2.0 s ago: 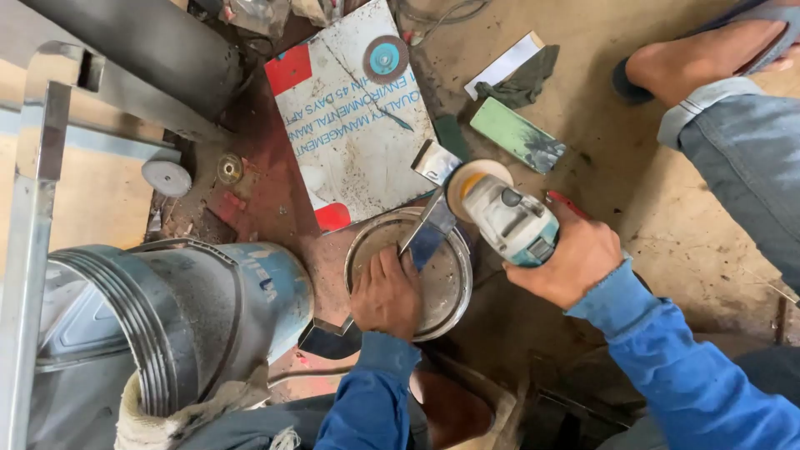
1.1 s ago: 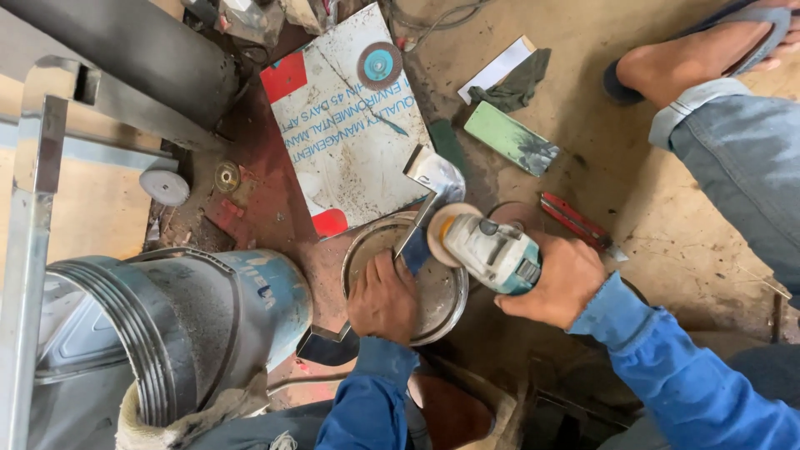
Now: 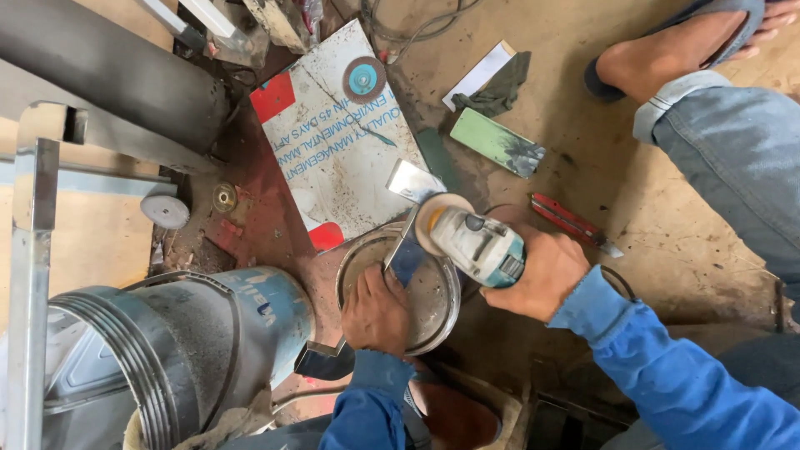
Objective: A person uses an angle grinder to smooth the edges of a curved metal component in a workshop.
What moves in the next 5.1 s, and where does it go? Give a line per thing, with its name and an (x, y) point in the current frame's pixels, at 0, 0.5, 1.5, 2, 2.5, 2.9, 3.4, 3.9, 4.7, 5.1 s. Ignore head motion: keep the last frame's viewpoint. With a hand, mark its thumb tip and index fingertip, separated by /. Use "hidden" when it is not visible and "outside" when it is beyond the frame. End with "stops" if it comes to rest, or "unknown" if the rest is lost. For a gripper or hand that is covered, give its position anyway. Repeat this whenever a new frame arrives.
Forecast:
teal and grey angle grinder with polishing disc: (476, 245) (468, 253) (479, 249) (476, 253) (478, 246) (480, 251) (573, 222) (557, 204) (618, 251) (582, 298)
curved stainless steel handle piece: (389, 278) (387, 279) (388, 277) (387, 277) (388, 278) (388, 280) (385, 286) (374, 286) (369, 284) (381, 282)
left hand: (387, 271)/(380, 272) (385, 272)/(380, 268) (387, 273)/(380, 270) (387, 272)/(380, 269) (384, 271)/(380, 268) (388, 269)/(381, 270) (392, 271)/(381, 270) (390, 272)/(378, 263) (390, 267)/(381, 259) (399, 261)/(390, 254)
right hand: (483, 296)/(504, 246) (481, 297)/(500, 251) (472, 293)/(508, 248) (483, 300)/(502, 252) (486, 292)/(506, 246) (481, 302)/(503, 251) (543, 248)/(592, 228) (524, 223)/(579, 207) (641, 323)/(637, 242) (607, 353)/(602, 287)

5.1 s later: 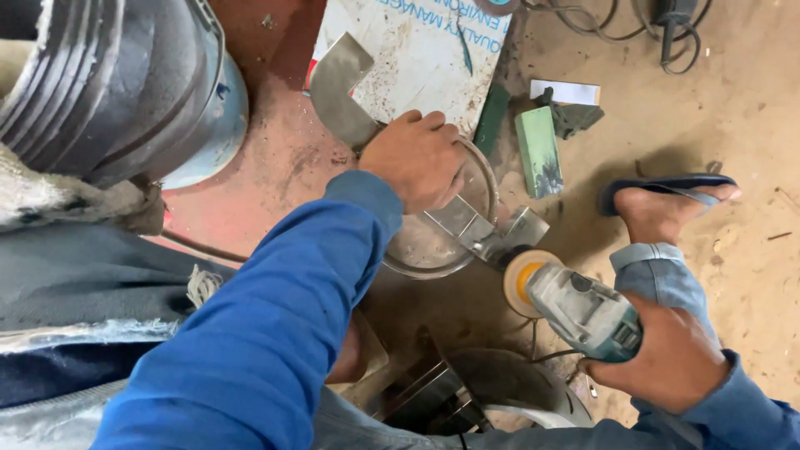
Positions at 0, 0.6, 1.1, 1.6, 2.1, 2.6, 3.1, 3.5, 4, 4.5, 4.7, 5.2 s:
teal and grey angle grinder with polishing disc: (582, 314) (582, 279) (578, 293) (664, 285) (598, 290) (578, 260) (580, 243) (584, 248) (583, 249) (595, 249) (584, 240) (595, 249)
left hand: (462, 177)/(446, 163) (467, 174)/(448, 169) (466, 173)/(450, 168) (469, 179)/(451, 157) (459, 153)/(443, 145) (464, 158)/(451, 142) (465, 161)/(448, 143) (464, 155)/(449, 146) (463, 158)/(447, 147) stops
right hand: (582, 363)/(599, 314) (578, 330)/(592, 278) (588, 348)/(588, 289) (662, 343)/(688, 270) (627, 333)/(604, 258) (599, 310)/(591, 252) (597, 293)/(601, 245) (595, 306)/(602, 255) (597, 306)/(601, 248) (604, 297)/(604, 247) (605, 291)/(607, 240) (613, 303)/(612, 217)

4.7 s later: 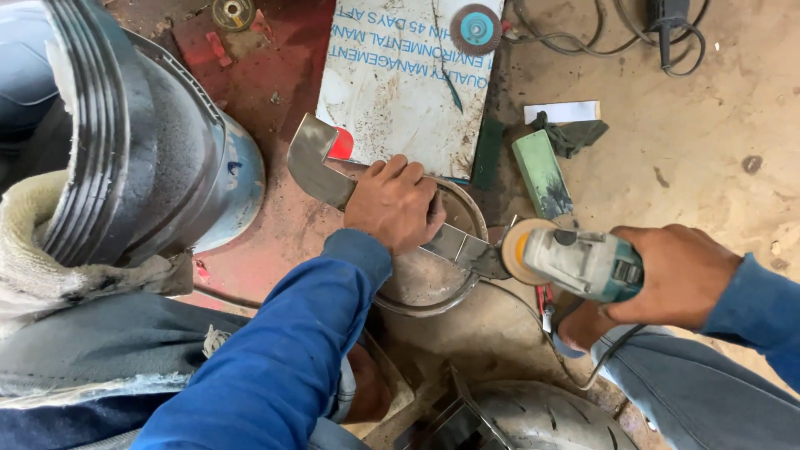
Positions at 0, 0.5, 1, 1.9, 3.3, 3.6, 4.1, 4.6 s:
teal and grey angle grinder with polishing disc: (580, 262) (594, 271) (588, 262) (581, 264) (601, 271) (601, 267) (591, 258) (604, 261)
right hand: (606, 315)/(605, 260) (618, 327)/(609, 235) (607, 318)/(602, 243) (605, 319)/(601, 250) (630, 327)/(627, 252) (632, 320)/(627, 267) (621, 320)/(621, 230) (629, 315)/(638, 263)

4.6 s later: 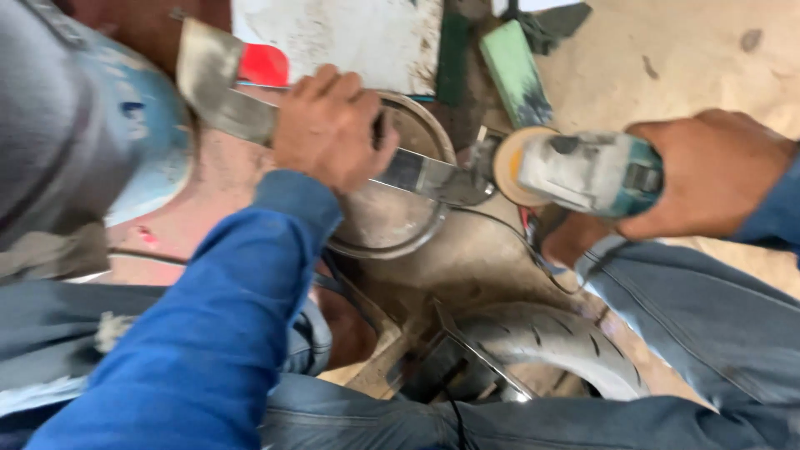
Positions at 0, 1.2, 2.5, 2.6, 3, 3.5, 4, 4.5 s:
teal and grey angle grinder with polishing disc: (586, 172) (567, 173) (552, 196) (560, 173) (575, 169) (582, 178) (583, 200) (564, 189)
right hand: (614, 230)/(625, 170) (590, 241)/(593, 139) (589, 259)/(570, 181) (583, 236)/(585, 142) (596, 228)/(597, 165) (610, 234)/(607, 173) (613, 260)/(598, 181) (597, 248)/(581, 165)

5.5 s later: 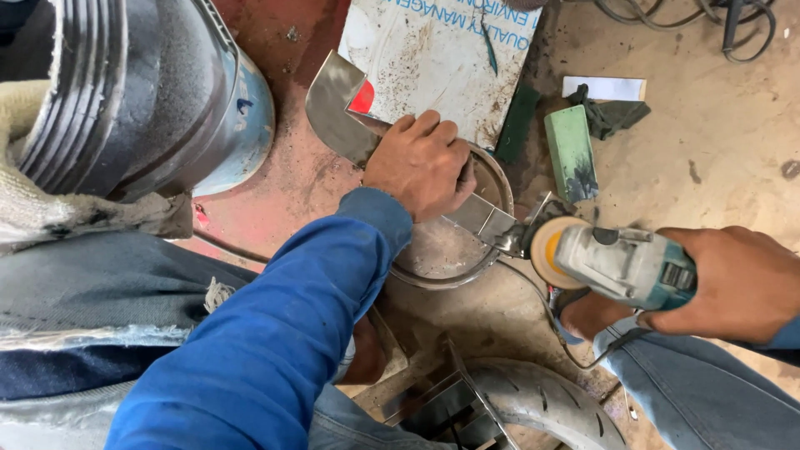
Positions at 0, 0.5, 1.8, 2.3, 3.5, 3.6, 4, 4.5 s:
teal and grey angle grinder with polishing disc: (621, 264) (622, 251) (642, 264) (627, 246) (614, 255) (622, 243) (626, 255) (617, 285)
right hand: (639, 323)/(639, 250) (639, 309)/(647, 264) (659, 319)/(664, 262) (647, 308)/(650, 268) (635, 320)/(633, 246) (634, 303)/(650, 222) (640, 317)/(648, 258) (640, 348)/(639, 291)

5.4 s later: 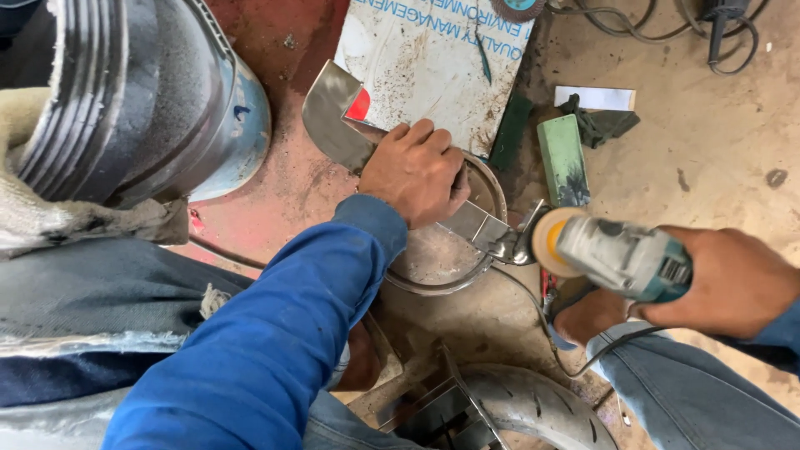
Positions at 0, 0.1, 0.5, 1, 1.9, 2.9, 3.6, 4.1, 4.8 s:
teal and grey angle grinder with polishing disc: (619, 256) (610, 249) (610, 250) (603, 276) (619, 239) (628, 245) (633, 260) (638, 255) (619, 235)
right hand: (636, 317)/(636, 253) (627, 306)/(628, 241) (627, 304)/(626, 247) (627, 336)/(613, 261) (629, 295)/(635, 234) (642, 304)/(646, 258) (651, 320)/(649, 260) (647, 310)/(653, 248) (627, 295)/(632, 219)

